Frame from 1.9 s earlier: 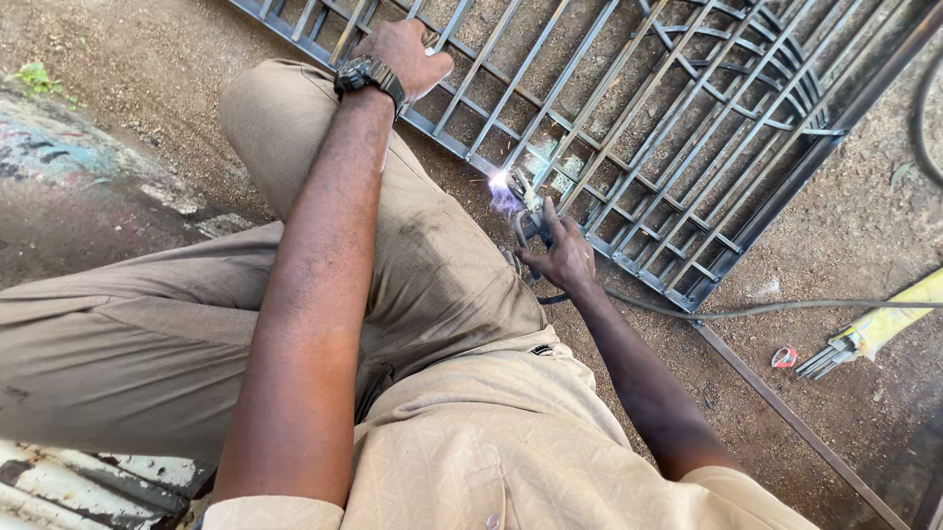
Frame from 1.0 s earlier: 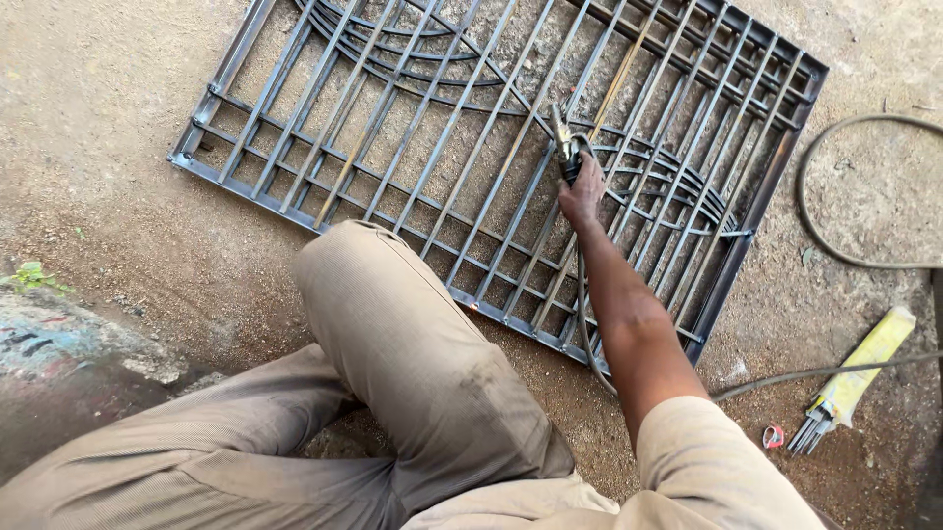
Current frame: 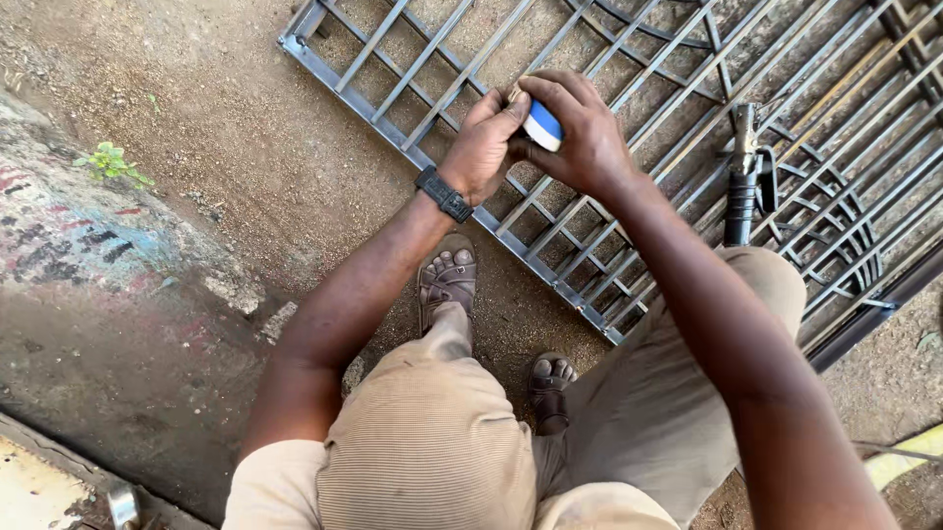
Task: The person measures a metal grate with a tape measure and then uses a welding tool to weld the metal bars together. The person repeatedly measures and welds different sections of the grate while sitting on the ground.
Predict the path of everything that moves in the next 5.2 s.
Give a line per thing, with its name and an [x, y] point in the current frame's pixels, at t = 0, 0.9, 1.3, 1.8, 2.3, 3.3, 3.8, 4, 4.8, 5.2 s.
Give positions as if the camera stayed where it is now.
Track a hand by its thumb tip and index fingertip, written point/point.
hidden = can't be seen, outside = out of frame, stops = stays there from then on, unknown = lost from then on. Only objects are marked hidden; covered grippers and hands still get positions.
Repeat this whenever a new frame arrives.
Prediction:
welding electrode holder with cable: [744, 177] [744, 177] [744, 177] [744, 177] [744, 177] [744, 177] [744, 177] [703, 180] [562, 221] [446, 258]
blue and white tape measure: [539, 124] [643, 298] [630, 308] [608, 274] [600, 269] [536, 295] [483, 334] stops
left hand: [520, 101]/[532, 98] [446, 182]/[436, 177] [423, 174]/[418, 169] [404, 164]/[399, 160] [397, 165]/[393, 163] [420, 168]/[413, 154] [414, 191]/[455, 139] [417, 189]/[459, 136] [461, 156]/[454, 149] [452, 155]/[446, 147]
right hand: [518, 157]/[524, 88] [620, 298]/[629, 289] [614, 307]/[628, 295] [601, 272]/[613, 263] [610, 263]/[613, 261] [521, 307]/[518, 298] [641, 217]/[673, 198] [696, 219]/[737, 210] [616, 264]/[638, 236] [522, 287]/[526, 248]

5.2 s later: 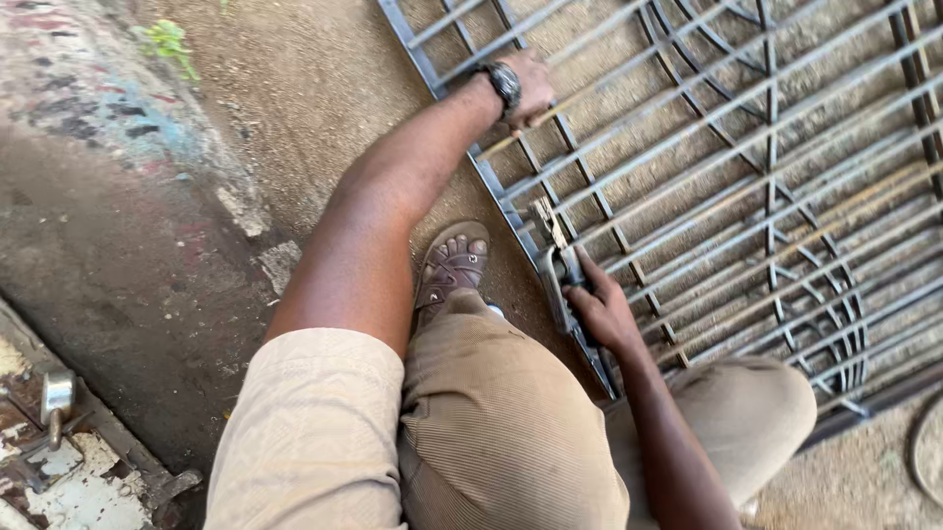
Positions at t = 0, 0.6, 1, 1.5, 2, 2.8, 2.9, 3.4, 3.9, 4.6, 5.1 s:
welding electrode holder with cable: [567, 268] outside outside [791, 314] [471, 236] [448, 204] [450, 204] stops
left hand: [519, 130]/[515, 120] [486, 161]/[485, 136] [499, 163]/[500, 147] [518, 124]/[519, 114] [510, 136]/[507, 127] [514, 135]/[515, 118] [517, 130]/[518, 113] [528, 115]/[526, 108] [507, 136]/[513, 118] [510, 134]/[518, 119] [509, 134]/[519, 109]
right hand: [571, 290]/[581, 249] outside outside [682, 288]/[740, 226] [471, 263]/[528, 215] [464, 249]/[528, 202] stops

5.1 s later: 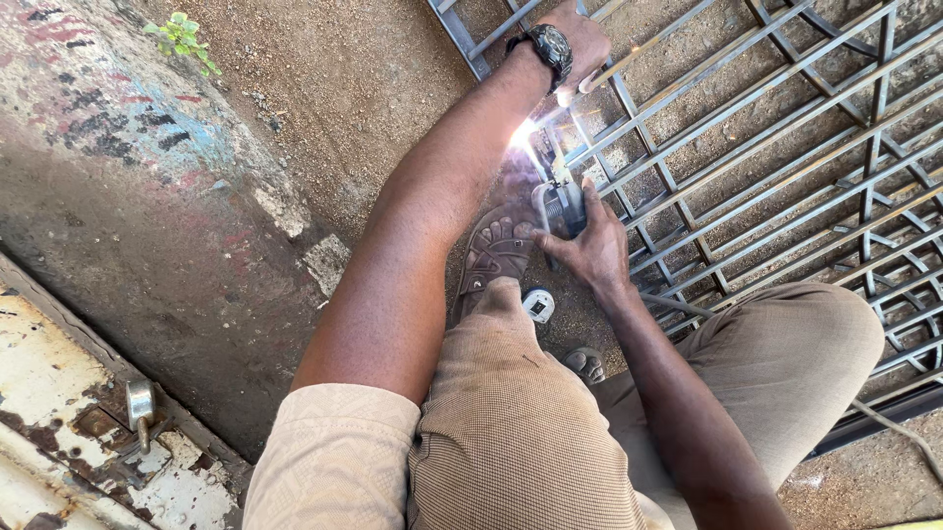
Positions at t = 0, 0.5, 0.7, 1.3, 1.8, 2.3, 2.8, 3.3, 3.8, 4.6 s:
welding electrode holder with cable: [563, 197] [561, 193] [563, 201] [849, 110] [867, 41] [882, 26] [932, 22] stops
blue and white tape measure: [538, 305] [538, 305] [538, 305] [538, 305] [550, 303] [565, 301] [587, 211] [686, 225] [691, 249] [679, 233]
left hand: [559, 100]/[570, 70] [560, 101]/[572, 77] [565, 99]/[571, 78] [555, 203]/[561, 196] [542, 314]/[552, 315] [569, 309]/[600, 294] [577, 163]/[600, 179] [574, 145]/[569, 143] stops
right hand: [528, 241]/[593, 184] [534, 238]/[591, 179] [536, 234]/[593, 185] [806, 117]/[839, 101] [793, 77]/[879, 38] [796, 70]/[893, 33] [585, 236]/[608, 174] [676, 238]/[668, 213] [702, 254]/[705, 245] [695, 239]/[690, 230]

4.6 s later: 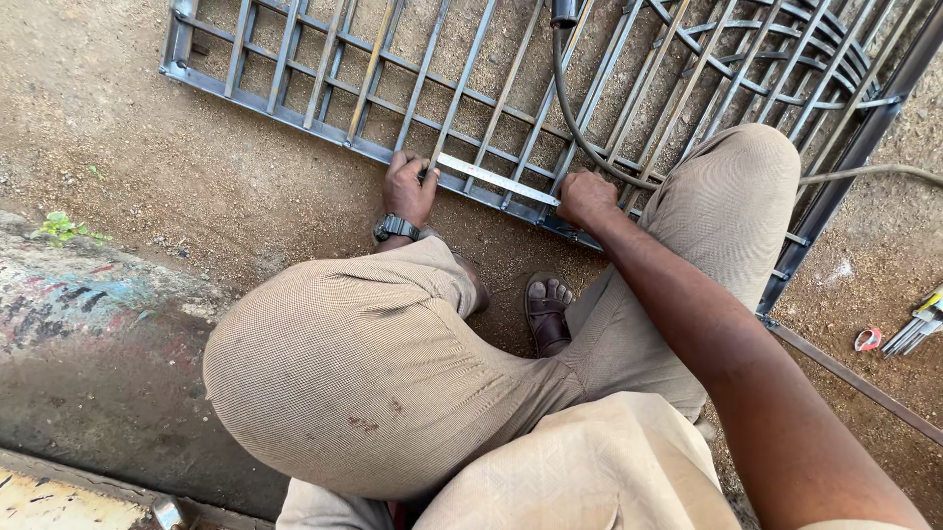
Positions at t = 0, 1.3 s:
blue and white tape measure: [569, 205] [499, 179]
right hand: [573, 205]/[571, 199] [495, 186]/[496, 173]

